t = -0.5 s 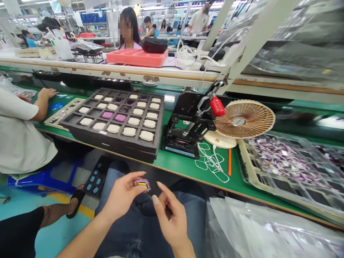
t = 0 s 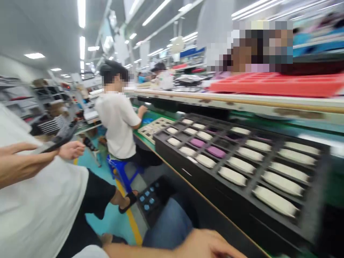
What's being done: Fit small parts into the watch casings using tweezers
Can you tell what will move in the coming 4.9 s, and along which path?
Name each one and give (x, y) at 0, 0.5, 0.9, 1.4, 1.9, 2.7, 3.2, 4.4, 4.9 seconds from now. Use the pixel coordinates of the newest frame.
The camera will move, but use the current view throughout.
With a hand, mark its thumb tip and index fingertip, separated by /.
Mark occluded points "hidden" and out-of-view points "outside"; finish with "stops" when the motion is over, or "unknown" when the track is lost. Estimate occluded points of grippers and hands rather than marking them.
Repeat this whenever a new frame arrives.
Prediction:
left hand: outside (211, 239)/(220, 245) outside outside outside outside outside outside outside

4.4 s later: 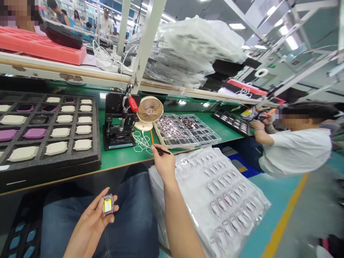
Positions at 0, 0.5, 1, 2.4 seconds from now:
black tweezers: (162, 150) (161, 151) (166, 151) (152, 170)
left hand: (104, 201)/(107, 190) (107, 204)/(110, 195) (107, 206)/(110, 197) (101, 196)/(105, 188)
right hand: (153, 147)/(151, 147) (152, 147)/(151, 148) (159, 146)/(155, 150) (141, 171)/(142, 166)

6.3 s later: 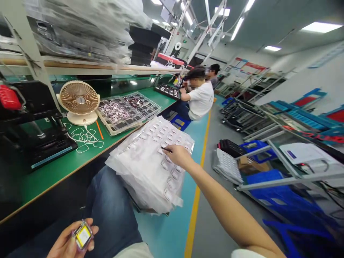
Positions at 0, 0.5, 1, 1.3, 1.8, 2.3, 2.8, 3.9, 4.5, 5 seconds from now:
purple watch casing: hidden (83, 230) outside outside (47, 257) (46, 257) (54, 244) (60, 193) (53, 152) (52, 154)
black tweezers: (167, 149) (146, 165) (111, 192) (77, 219) (83, 244) outside hidden (82, 160) (27, 87) hidden
purple watch back cover: hidden hidden hidden (55, 243) (51, 252) (48, 255) (55, 243) (61, 193) (53, 152) (52, 154)

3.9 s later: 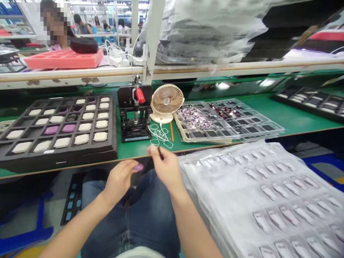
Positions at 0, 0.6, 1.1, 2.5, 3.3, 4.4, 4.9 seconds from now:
purple watch casing: (138, 168) (138, 137) (137, 138) hidden hidden hidden hidden
purple watch casing: (77, 108) (77, 108) (77, 108) (77, 108) (77, 108) (77, 108) (81, 116)
purple watch casing: hidden (135, 126) (134, 128) (111, 128) (70, 128) stops
black tweezers: (160, 153) (150, 90) hidden (117, 135) (68, 84) (151, 114) (187, 175)
purple watch back cover: (138, 168) (138, 137) (137, 138) hidden hidden hidden hidden
left hand: (134, 168)/(142, 163) (138, 138)/(141, 136) (136, 139)/(139, 136) unknown
right hand: (149, 146)/(146, 153) (144, 92)/(141, 89) (135, 130)/(131, 124) (109, 132)/(107, 123) (55, 82)/(66, 84) (146, 103)/(141, 95) (174, 166)/(169, 167)

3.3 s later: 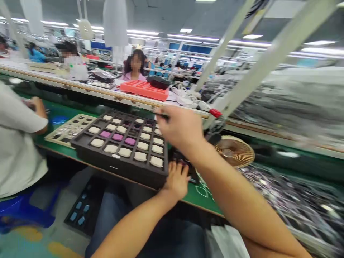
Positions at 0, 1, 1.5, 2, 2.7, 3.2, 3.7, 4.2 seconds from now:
purple watch casing: (137, 125) (137, 125) (145, 136) (158, 153) (170, 253) (171, 250) (172, 252) (163, 242)
black tweezers: (162, 115) (236, 173) outside outside outside outside outside outside
red-handled press lever: (215, 113) (219, 144) stops
left hand: (190, 178)/(190, 168) (191, 196)/(194, 189) (147, 122)/(143, 119) (169, 153)/(165, 147) (179, 244)/(185, 240) (181, 246)/(184, 238) (181, 248)/(184, 237) (169, 234)/(173, 227)
right hand: (157, 112)/(158, 114) (233, 159)/(227, 148) outside/(257, 254) outside outside/(191, 256) outside outside (225, 242)/(218, 231)

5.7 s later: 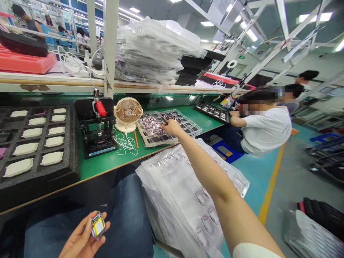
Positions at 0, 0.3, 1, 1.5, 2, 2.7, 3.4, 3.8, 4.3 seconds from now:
purple watch casing: (98, 225) (103, 220) (102, 222) (102, 203) (101, 207) (119, 213) (127, 215) (125, 218) (113, 220)
black tweezers: (165, 121) (166, 122) (164, 123) (115, 215) (110, 217) (138, 203) (179, 152) (144, 198) (139, 219)
purple watch back cover: hidden hidden hidden hidden hidden hidden (173, 155) (127, 204) (118, 217)
left hand: (93, 220)/(96, 211) (98, 216)/(101, 207) (99, 215)/(101, 206) (100, 202)/(98, 196) (103, 211)/(97, 202) (113, 214)/(111, 200) (123, 211)/(125, 201) (121, 217)/(124, 204) (110, 229)/(110, 209)
right hand: (161, 127)/(163, 126) (161, 127)/(163, 126) (162, 126)/(163, 127) (115, 207)/(110, 208) (110, 212)/(108, 209) (136, 202)/(132, 190) (170, 158)/(172, 158) (129, 205)/(130, 208) (123, 227)/(122, 217)

